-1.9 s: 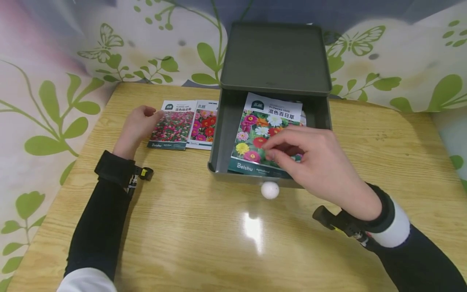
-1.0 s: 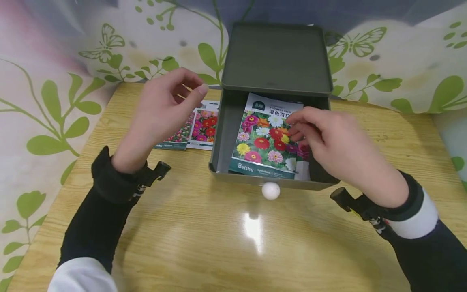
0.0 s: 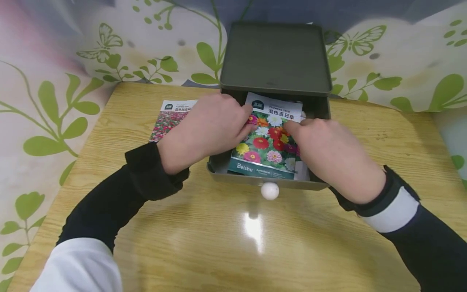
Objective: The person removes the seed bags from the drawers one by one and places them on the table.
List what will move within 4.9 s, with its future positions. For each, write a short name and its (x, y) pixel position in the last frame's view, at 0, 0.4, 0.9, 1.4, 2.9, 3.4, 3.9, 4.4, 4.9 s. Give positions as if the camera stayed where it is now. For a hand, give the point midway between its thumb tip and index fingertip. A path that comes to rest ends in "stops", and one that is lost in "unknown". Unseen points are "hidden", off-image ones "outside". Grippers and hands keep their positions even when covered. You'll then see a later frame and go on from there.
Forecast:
zinnia seed bag with teal bottom band: (266, 135) (266, 134) (260, 135) (260, 134) (233, 126) (201, 118) (168, 105) (149, 110) (143, 119)
left hand: (246, 125) (250, 124) (248, 102) (246, 96) (217, 113) (187, 103) (156, 95) (142, 102) (137, 111)
right hand: (292, 140) (286, 137) (283, 136) (280, 131) (264, 139) (246, 142) (248, 140) (249, 142) (249, 144)

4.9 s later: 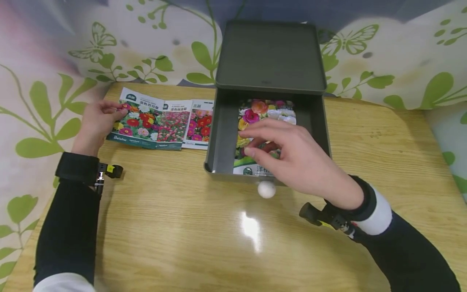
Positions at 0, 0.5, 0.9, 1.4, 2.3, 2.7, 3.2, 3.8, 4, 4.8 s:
zinnia seed bag with teal bottom band: (137, 119) (136, 122) (136, 123) (129, 124) stops
left hand: (132, 111) (130, 113) (133, 113) (157, 93) (243, 119) (243, 130) (245, 132) (250, 114) (247, 113) (234, 113)
right hand: (243, 145) (241, 147) (241, 146) (265, 135) (289, 128) (291, 131) (281, 126) (282, 118) (283, 116) (278, 128)

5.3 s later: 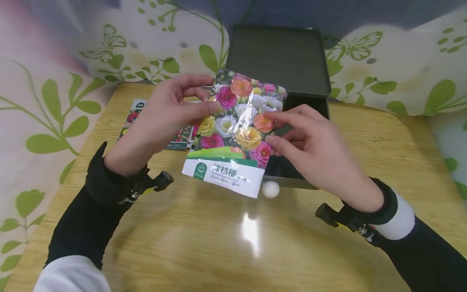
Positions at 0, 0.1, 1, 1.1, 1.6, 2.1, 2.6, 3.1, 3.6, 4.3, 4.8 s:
lisianthus seed bag with white bottom band: (236, 132) (230, 134) (149, 104) (140, 103) (119, 110) (117, 117) (120, 120) stops
left hand: (217, 97) (211, 101) (135, 86) (129, 85) (110, 94) (106, 102) (109, 108) (122, 94) (176, 76) (237, 89) (235, 92)
right hand: (264, 130) (259, 132) (256, 140) (258, 140) (257, 140) (257, 141) (257, 141) (256, 142) stops

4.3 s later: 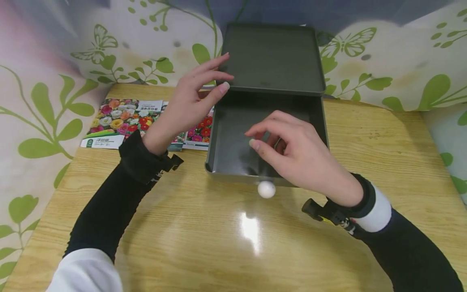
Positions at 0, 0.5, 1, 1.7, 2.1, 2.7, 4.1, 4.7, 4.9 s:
dark green drawer with white knob: (267, 137) (267, 137) (267, 137) (268, 139) (268, 138) (267, 139) (267, 123) (268, 117) (268, 115)
right hand: (250, 142) (248, 143) (257, 166) (263, 187) (259, 189) (260, 185) (262, 159) (261, 145) (261, 141)

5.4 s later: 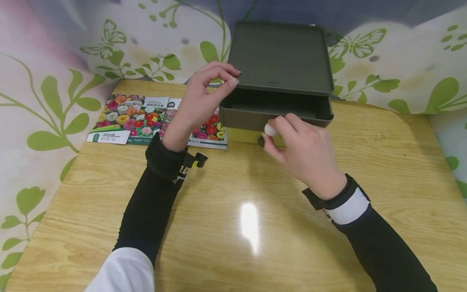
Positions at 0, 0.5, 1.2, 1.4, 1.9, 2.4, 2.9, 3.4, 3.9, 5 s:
dark green drawer with white knob: (276, 110) (277, 106) (277, 103) (277, 101) stops
white drawer with yellow-green knob: hidden (254, 121) (254, 121) (254, 121) (254, 121) (254, 121) (263, 121) (265, 122) (268, 124) (270, 136)
right hand: (270, 133) (271, 125) (271, 116) (272, 113) (269, 112) (276, 123) (266, 128) (266, 131) (267, 137) (268, 164)

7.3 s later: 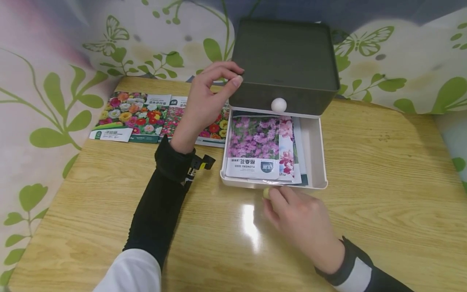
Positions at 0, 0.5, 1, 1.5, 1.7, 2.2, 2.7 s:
left hand: (240, 86) (240, 86) (240, 85) (229, 85) (224, 98) (242, 128) (247, 144)
right hand: (269, 195) (268, 197) (263, 198) (270, 193) (282, 179) (257, 170) (264, 171)

